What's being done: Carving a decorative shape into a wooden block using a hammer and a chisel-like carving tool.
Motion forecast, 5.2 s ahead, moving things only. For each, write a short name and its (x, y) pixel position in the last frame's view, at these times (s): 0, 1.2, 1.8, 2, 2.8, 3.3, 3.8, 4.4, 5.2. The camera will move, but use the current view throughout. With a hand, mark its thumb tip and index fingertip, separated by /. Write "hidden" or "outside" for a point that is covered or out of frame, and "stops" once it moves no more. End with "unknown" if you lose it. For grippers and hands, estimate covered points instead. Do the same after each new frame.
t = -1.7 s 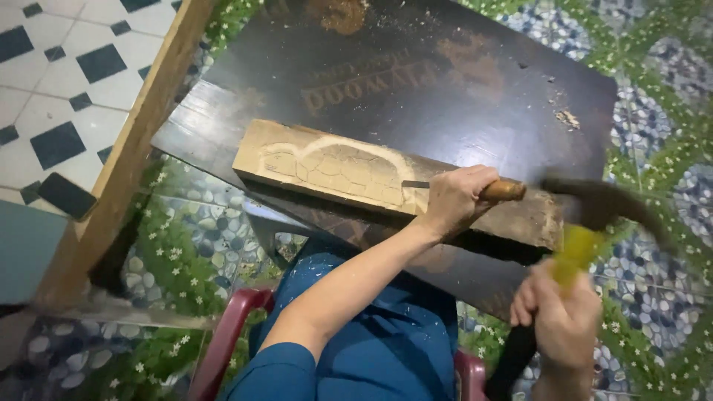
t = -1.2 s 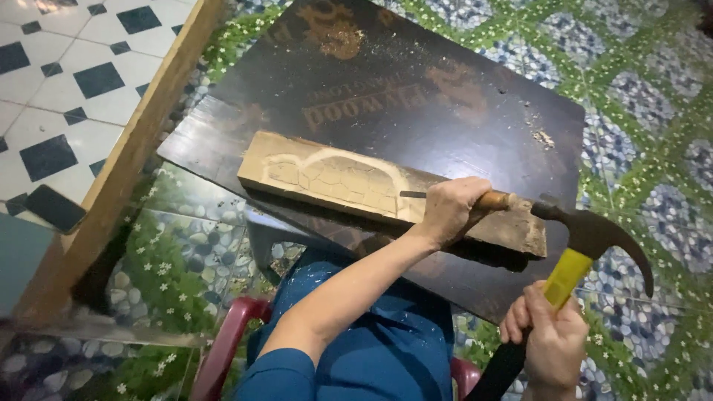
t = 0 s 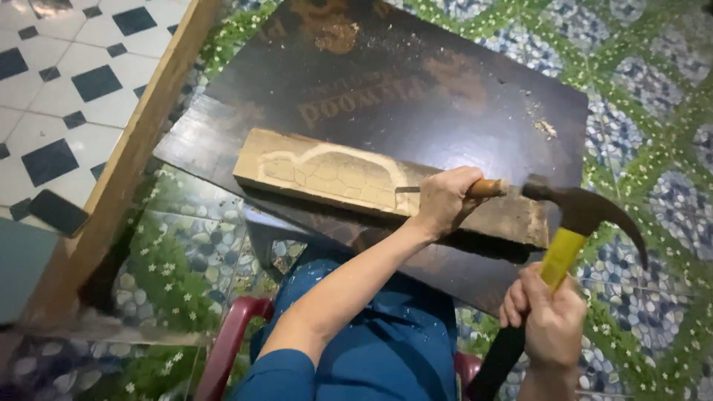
claw hammer with yellow and black handle: (561, 255) (558, 288) (541, 287) (529, 281) (521, 277) (526, 282) (529, 286) (517, 278) (512, 279)
chisel with wooden handle: (452, 189) (458, 211) (454, 207) (448, 203) (442, 198) (440, 199) (440, 199) (439, 198) (438, 191)
left hand: (499, 190)/(472, 195) (496, 220)/(486, 219) (494, 214)/(483, 215) (483, 204)/(474, 210) (453, 197)/(463, 209) (460, 198)/(462, 211) (460, 194)/(462, 210) (462, 203)/(465, 207) (464, 213)/(466, 199)
right hand: (525, 270)/(528, 276) (528, 299)/(525, 306) (513, 298)/(511, 303) (503, 294)/(501, 296) (498, 291)/(496, 295) (501, 295)/(500, 299) (503, 300)/(502, 304) (495, 292)/(491, 294) (491, 294)/(487, 294)

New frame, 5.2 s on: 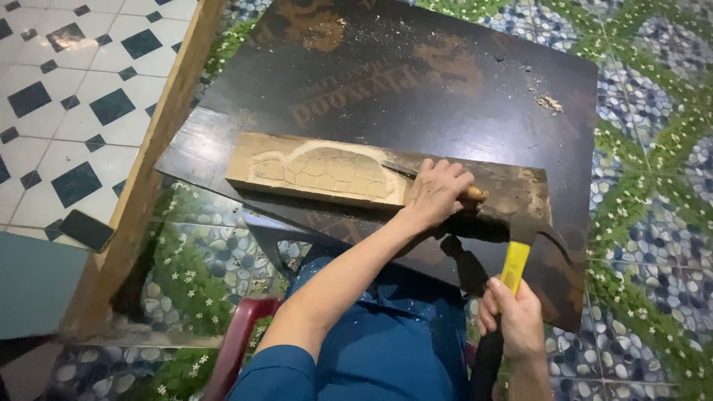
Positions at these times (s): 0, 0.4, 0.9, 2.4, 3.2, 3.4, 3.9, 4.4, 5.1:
claw hammer with yellow and black handle: (515, 264) (502, 260) (526, 266) (525, 266) (526, 264) (522, 269) (556, 286) (557, 295) (543, 290)
chisel with wooden handle: (435, 179) (432, 176) (432, 178) (416, 169) (421, 178) (427, 187) (482, 221) (475, 207) (463, 200)
long wooden block with carved outline: (387, 180) (387, 180) (387, 180) (407, 200) (417, 208) stops
left hand: (463, 200)/(463, 185) (454, 195)/(461, 180) (485, 201)/(456, 193) (469, 181)/(444, 187) (449, 178)/(441, 189) (437, 196)/(451, 198) (504, 219)/(514, 228) (528, 214)/(508, 215) (525, 218)/(494, 215)
right hand: (493, 280)/(490, 281) (480, 277)/(479, 281) (504, 278)/(505, 282) (501, 278)/(503, 280) (500, 279)/(504, 288) (498, 282)/(501, 290) (527, 297)/(526, 303) (529, 306)/(525, 311) (518, 302)/(513, 306)

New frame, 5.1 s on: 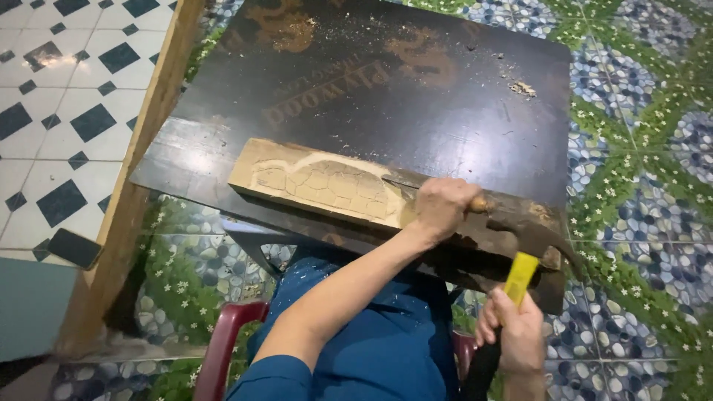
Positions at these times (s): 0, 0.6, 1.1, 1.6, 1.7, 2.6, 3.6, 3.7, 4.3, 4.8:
claw hammer with yellow and black handle: (520, 276) (534, 275) (539, 276) (528, 266) (504, 262) (501, 259) (511, 266) (506, 262) (505, 270) (515, 268)
chisel with wooden handle: (437, 193) (438, 193) (433, 189) (431, 186) (424, 181) (418, 178) (430, 185) (423, 180) stops
left hand: (497, 206)/(469, 206) (482, 185)/(467, 200) (468, 182)/(459, 200) (459, 178)/(455, 198) (443, 180)/(449, 193) (457, 170)/(449, 185) (478, 187)/(457, 194) (462, 176)/(452, 189) (481, 196)/(454, 194) (461, 174)/(452, 190)
right hand: (496, 290)/(493, 294) (508, 287)/(506, 295) (511, 287)/(510, 295) (497, 278)/(499, 285) (481, 277)/(480, 282) (477, 273)/(475, 277) (487, 279)/(485, 284) (481, 277)/(480, 284) (484, 285)/(479, 289) (489, 283)/(488, 292)

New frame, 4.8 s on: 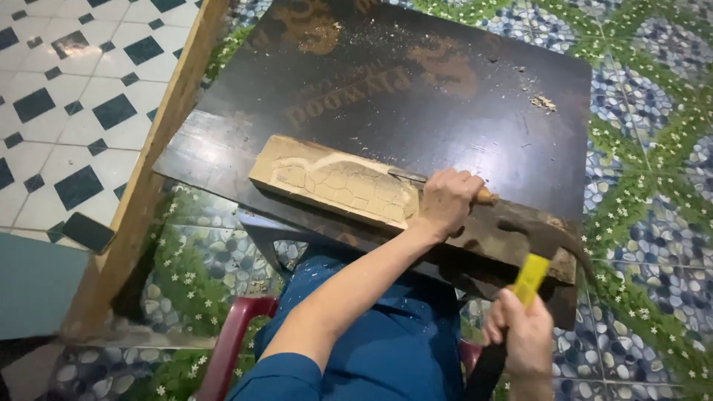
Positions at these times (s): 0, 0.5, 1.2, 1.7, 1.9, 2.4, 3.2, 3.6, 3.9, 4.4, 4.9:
claw hammer with yellow and black handle: (530, 277) (545, 276) (525, 264) (549, 289) (553, 295) (531, 278) (533, 270) (530, 268) (558, 284) (546, 271) (524, 262)
chisel with wooden handle: (442, 185) (442, 183) (440, 180) (465, 209) (463, 206) (450, 192) (450, 191) (446, 189) (451, 195) (450, 191) (438, 181)
left hand: (479, 181)/(469, 197) (483, 185)/(469, 192) (484, 176)/(468, 188) (514, 220)/(488, 221) (515, 216)/(489, 216) (494, 197)/(475, 205) (500, 199)/(479, 205) (496, 192)/(473, 202) (501, 198)/(479, 204) (475, 185)/(472, 205) (488, 184)/(464, 196)
right hand: (503, 291)/(501, 299) (515, 287)/(522, 301) (501, 276)/(498, 283) (520, 301)/(518, 306) (523, 306)/(520, 313) (503, 291)/(502, 297) (509, 285)/(509, 296) (500, 281)/(500, 290) (526, 292)/(524, 299) (511, 282)/(514, 296) (496, 275)/(496, 280)

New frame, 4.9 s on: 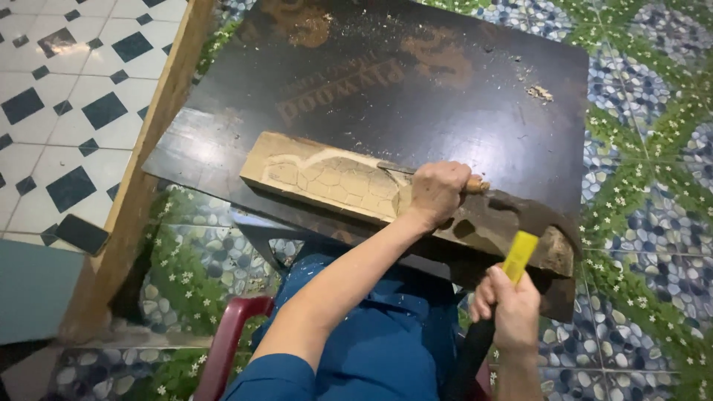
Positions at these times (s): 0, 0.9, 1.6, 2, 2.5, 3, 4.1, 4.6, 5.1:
claw hammer with yellow and black handle: (519, 255) (520, 253) (557, 278) (559, 273) (574, 285) (562, 283) (537, 280) (573, 302) (552, 293)
chisel with wooden handle: (432, 175) (429, 172) (451, 191) (447, 187) (452, 199) (448, 191) (455, 204) (460, 210) (456, 203)
left hand: (483, 177)/(458, 189) (478, 169)/(454, 182) (499, 201)/(478, 202) (490, 193)/(472, 198) (502, 208)/(478, 214) (495, 199)/(474, 205) (506, 217)/(477, 222) (512, 219)/(483, 223) (506, 209)/(480, 219)
right hand: (492, 269)/(492, 274) (493, 266)/(493, 274) (524, 287)/(522, 293) (525, 280)/(522, 288) (539, 295)/(539, 304) (528, 291)/(527, 304) (507, 292)/(506, 296) (538, 311)/(535, 315) (521, 302)/(520, 307)

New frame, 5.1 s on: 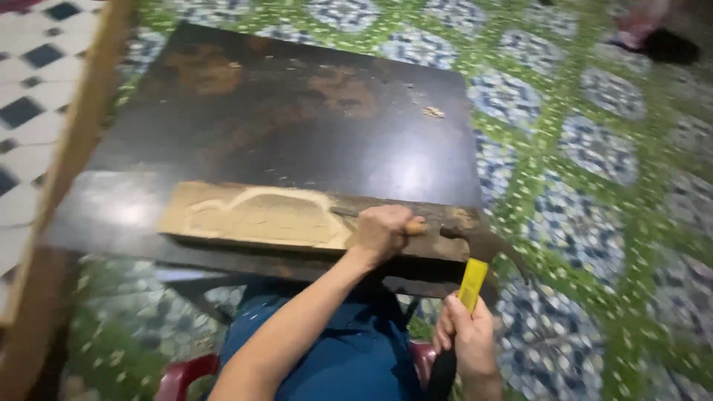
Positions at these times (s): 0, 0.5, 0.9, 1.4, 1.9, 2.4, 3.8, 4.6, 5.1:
claw hammer with yellow and black handle: (472, 283) (457, 277) (472, 283) (482, 282) (475, 281) (479, 282) (473, 276) (452, 264) (454, 264)
chisel with wooden handle: (379, 219) (374, 213) (379, 218) (374, 212) (377, 214) (376, 211) (369, 204) (358, 199) (355, 197)
left hand: (421, 217)/(402, 230) (406, 212)/(398, 222) (421, 219)/(402, 228) (412, 214)/(398, 222) (419, 215)/(401, 225) (419, 214)/(403, 219) (399, 203)/(393, 211) (384, 187)/(383, 208) (375, 186)/(377, 205)
right hand: (450, 297)/(450, 302) (438, 294)/(438, 301) (451, 296)/(449, 302) (459, 294)/(459, 300) (452, 297)/(452, 304) (457, 294)/(457, 305) (450, 291)/(452, 297) (430, 282)/(433, 288) (435, 280)/(435, 293)

